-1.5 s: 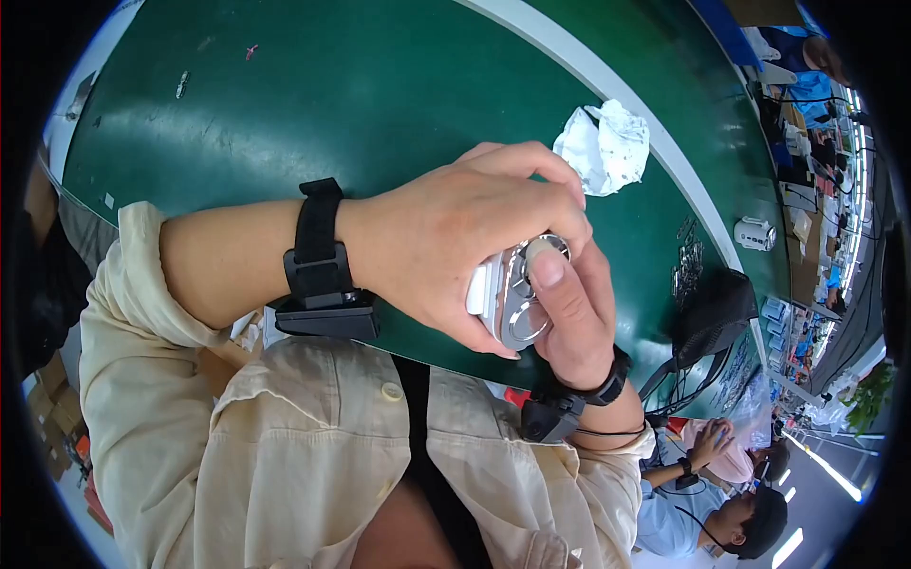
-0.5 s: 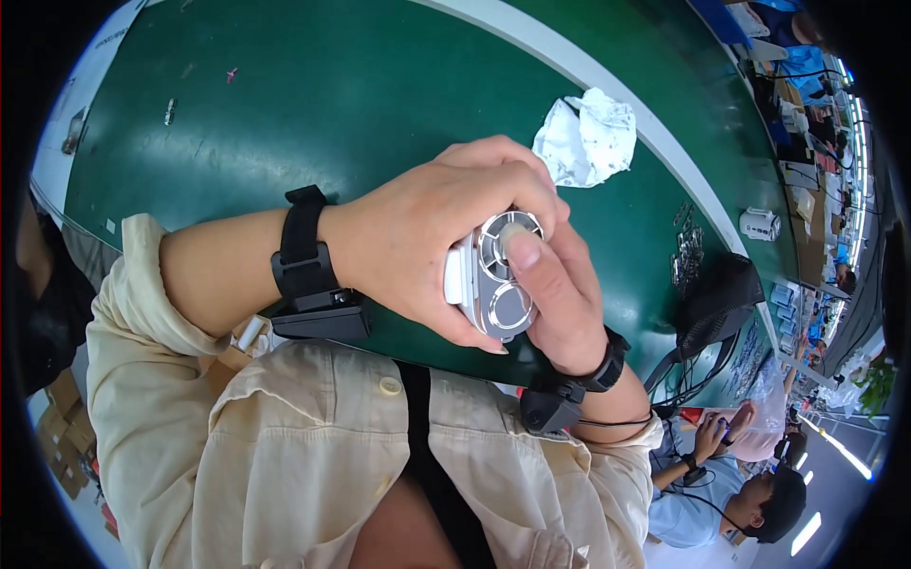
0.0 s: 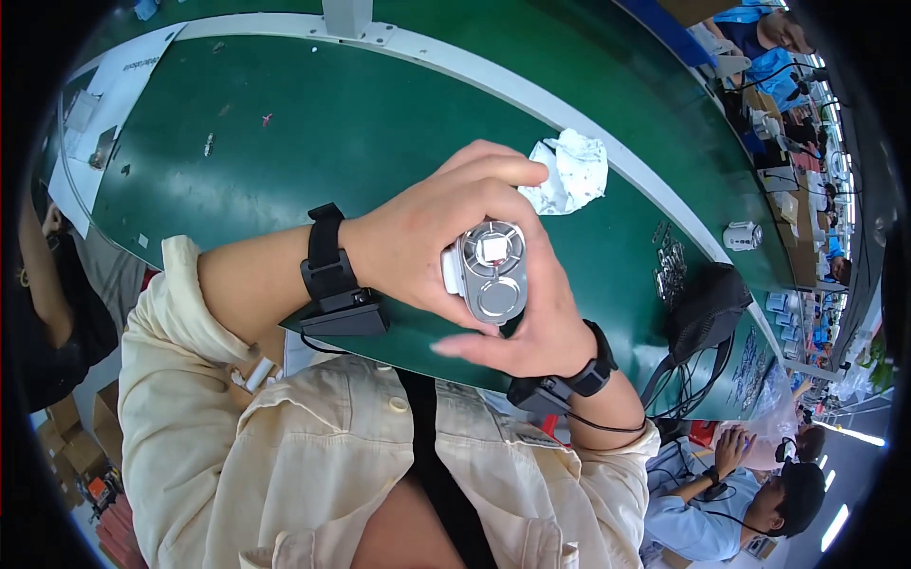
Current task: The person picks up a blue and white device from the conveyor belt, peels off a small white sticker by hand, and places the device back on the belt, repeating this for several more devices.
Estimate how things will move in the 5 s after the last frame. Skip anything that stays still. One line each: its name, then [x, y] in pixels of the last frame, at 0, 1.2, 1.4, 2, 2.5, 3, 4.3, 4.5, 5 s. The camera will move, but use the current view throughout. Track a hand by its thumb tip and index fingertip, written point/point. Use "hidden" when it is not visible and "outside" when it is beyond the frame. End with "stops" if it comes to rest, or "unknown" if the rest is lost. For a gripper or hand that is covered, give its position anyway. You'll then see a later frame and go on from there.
white device with silver top: [488, 273] [696, 148] stops
light blue device with dark blue top: hidden outside outside outside hidden [493, 238] [479, 238] [472, 226] [471, 247]
right hand: [447, 343]/[482, 205] [590, 37]/[655, 13] outside [513, 18]/outside [522, 379]/[518, 195] [557, 274]/[582, 234] [529, 257]/[540, 222] [533, 245]/[549, 200] [537, 224]/[488, 167]

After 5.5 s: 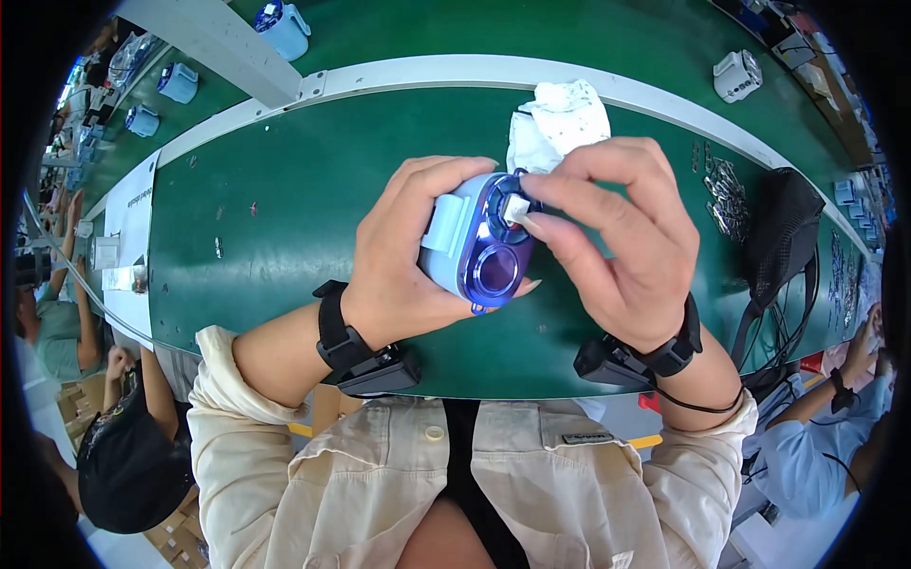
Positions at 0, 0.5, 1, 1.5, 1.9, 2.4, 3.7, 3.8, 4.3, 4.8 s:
light blue device with dark blue top: [480, 240] [479, 239] [472, 237] [491, 258] [494, 251] [485, 280] [481, 288] [478, 305] [486, 302] [494, 312]
left hand: [515, 278]/[484, 163] [505, 259]/[484, 166] [516, 284]/[480, 162] [520, 296]/[498, 180] [519, 330]/[498, 177] [498, 337]/[489, 213] [510, 343]/[468, 221] [513, 359]/[472, 238] [513, 343]/[487, 236] [509, 326]/[500, 244]
right hand: [546, 219]/[544, 172] [534, 230]/[536, 196] [539, 247]/[525, 187] [524, 224]/[470, 155] [516, 284]/[496, 155] [533, 291]/[522, 182] [545, 276]/[526, 239] [556, 243]/[528, 180] [521, 249]/[449, 187] [518, 223]/[436, 197]

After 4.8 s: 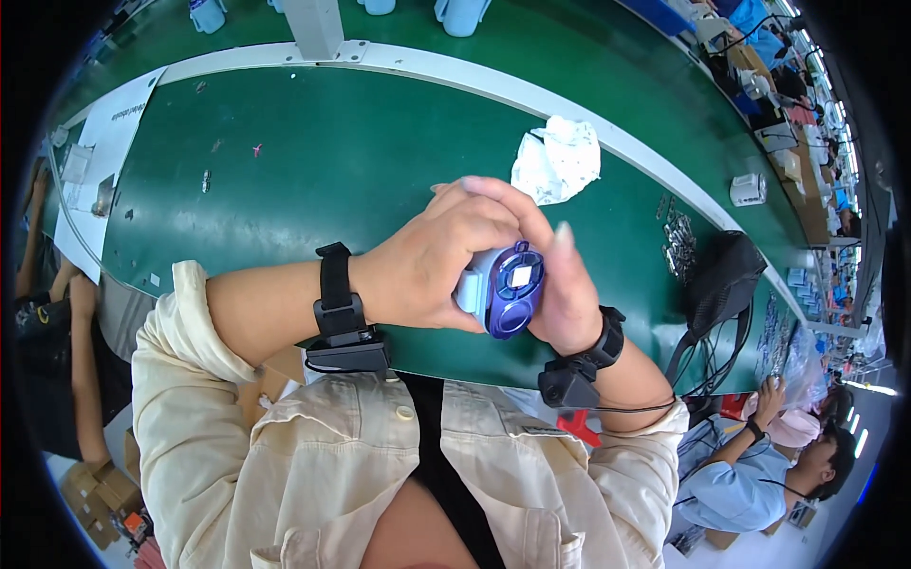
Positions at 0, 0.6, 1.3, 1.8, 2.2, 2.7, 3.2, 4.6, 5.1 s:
light blue device with dark blue top: [503, 289] [570, 166] [645, 85] stops
light blue device with dark blue top: [461, 13] [461, 13] [461, 13] [498, 146] [495, 235] [497, 257] [498, 262] [501, 255] [491, 240]
left hand: [485, 314]/[514, 235] [517, 290]/[504, 166] [524, 289]/[513, 186] [497, 223]/[430, 89] [496, 275]/[503, 147] [488, 308]/[507, 193] [489, 316]/[505, 200] [483, 299]/[500, 201] [479, 295]/[486, 191]
right hand: [543, 219]/[461, 183] [637, 107]/[566, 88] [612, 15]/[623, 19] [543, 177]/[490, 58] [551, 238]/[584, 163] [540, 242]/[540, 228] [529, 245]/[537, 230] [521, 264]/[539, 227] [510, 266]/[520, 221]

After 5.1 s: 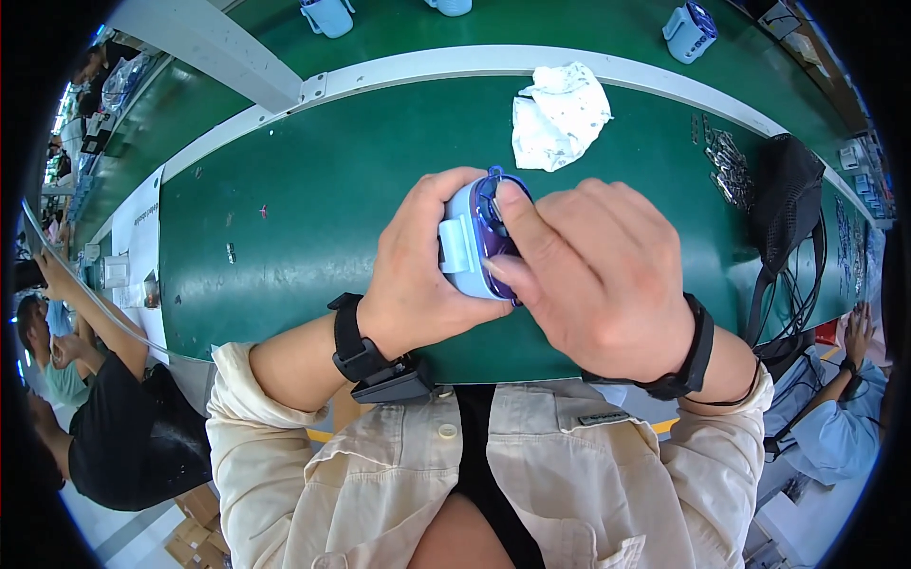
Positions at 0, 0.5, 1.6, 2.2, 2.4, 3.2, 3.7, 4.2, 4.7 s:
light blue device with dark blue top: [481, 238] [496, 275] [499, 274] [498, 278] [492, 278] outside stops
light blue device with dark blue top: [450, 4] [450, 4] [450, 4] [450, 4] [450, 4] [450, 4] [484, 189] [467, 236] [477, 243]
left hand: [514, 289]/[481, 179] [529, 315]/[501, 201] [527, 304]/[493, 191] [533, 285]/[484, 169] [522, 286]/[494, 170] [517, 233]/[431, 125] [477, 241]/[450, 108] [520, 259]/[461, 156] [537, 298]/[482, 172]
right hand: [526, 255]/[513, 204] [503, 262]/[447, 194] [512, 240]/[457, 204] [522, 232]/[448, 197] [498, 255]/[449, 217] outside [566, 191]/[448, 55] [518, 241]/[524, 182] [530, 217]/[524, 192]

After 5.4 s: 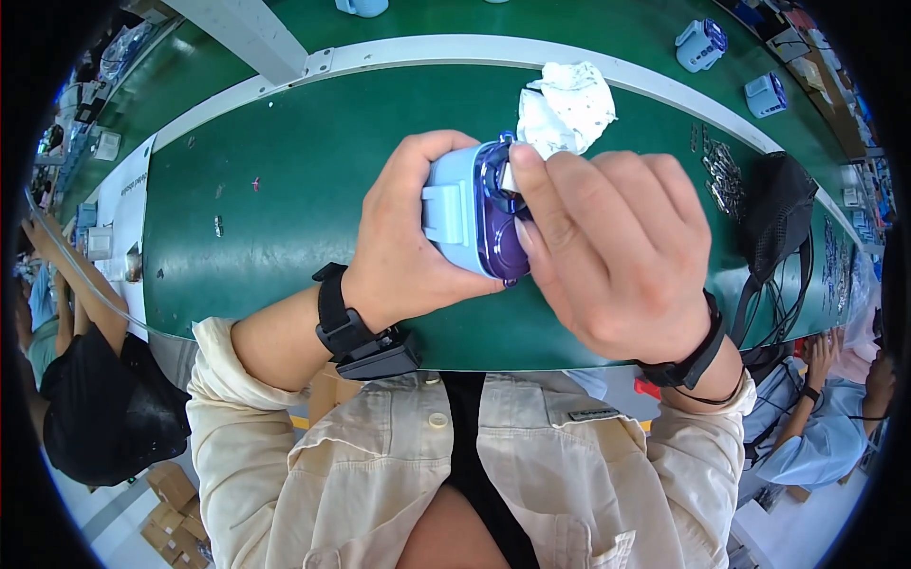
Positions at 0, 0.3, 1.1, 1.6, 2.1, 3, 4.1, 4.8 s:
light blue device with dark blue top: [478, 211] [481, 206] [495, 239] [490, 228] [489, 233] [506, 270] [494, 242] [492, 224]
left hand: [509, 258]/[466, 150] [518, 272]/[477, 149] [520, 302]/[498, 171] [517, 303]/[498, 165] [511, 300]/[496, 164] [505, 328]/[521, 191] [510, 301]/[501, 170] [510, 284]/[492, 162]
right hand: [552, 229]/[532, 158] [541, 221]/[524, 156] [548, 220]/[557, 186] [547, 227]/[556, 181] [550, 231]/[561, 198] [586, 243]/[585, 236] [555, 240]/[559, 200] [544, 227]/[545, 187]

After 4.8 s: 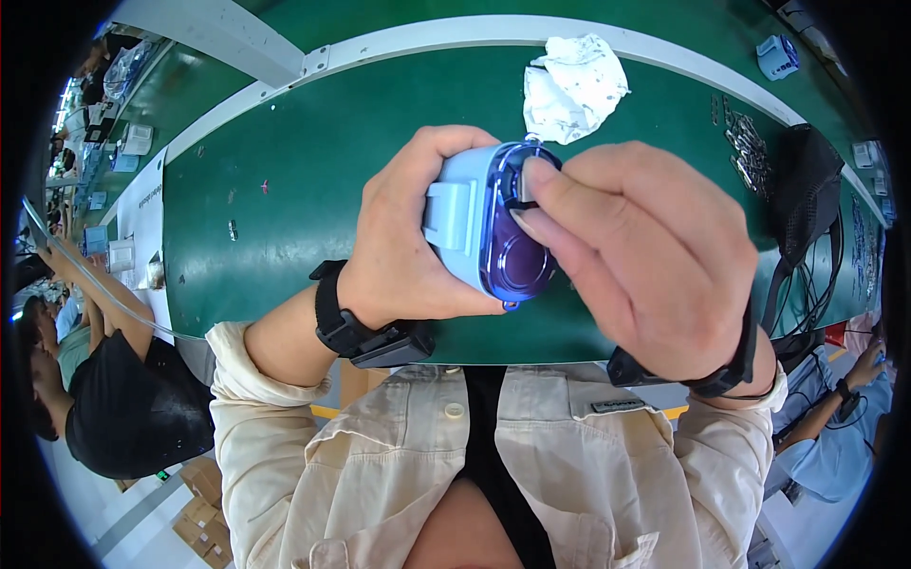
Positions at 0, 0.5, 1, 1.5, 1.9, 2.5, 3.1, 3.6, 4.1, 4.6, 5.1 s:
light blue device with dark blue top: [491, 220] [476, 238] [483, 261] [478, 259] [474, 254] outside outside stops
light blue device with dark blue top: outside outside outside outside outside outside outside [525, 264] [496, 209] [508, 232] [513, 234]
left hand: [522, 281]/[495, 153] [536, 295]/[472, 143] [543, 293]/[490, 153] [539, 299]/[484, 158] [542, 302]/[489, 152] [501, 179]/[390, 79] [496, 182]/[411, 88] [496, 336]/[525, 147] [520, 263]/[461, 143] [529, 305]/[486, 155] [524, 325]/[498, 159]
right hand: [551, 220]/[545, 177] [563, 202]/[519, 112] [505, 226]/[430, 178] [501, 218]/[434, 164] [504, 187]/[438, 146] [404, 2]/outside outside [562, 332]/[412, 175] [507, 245]/[517, 202] [530, 211]/[522, 184] [525, 190]/[487, 148]

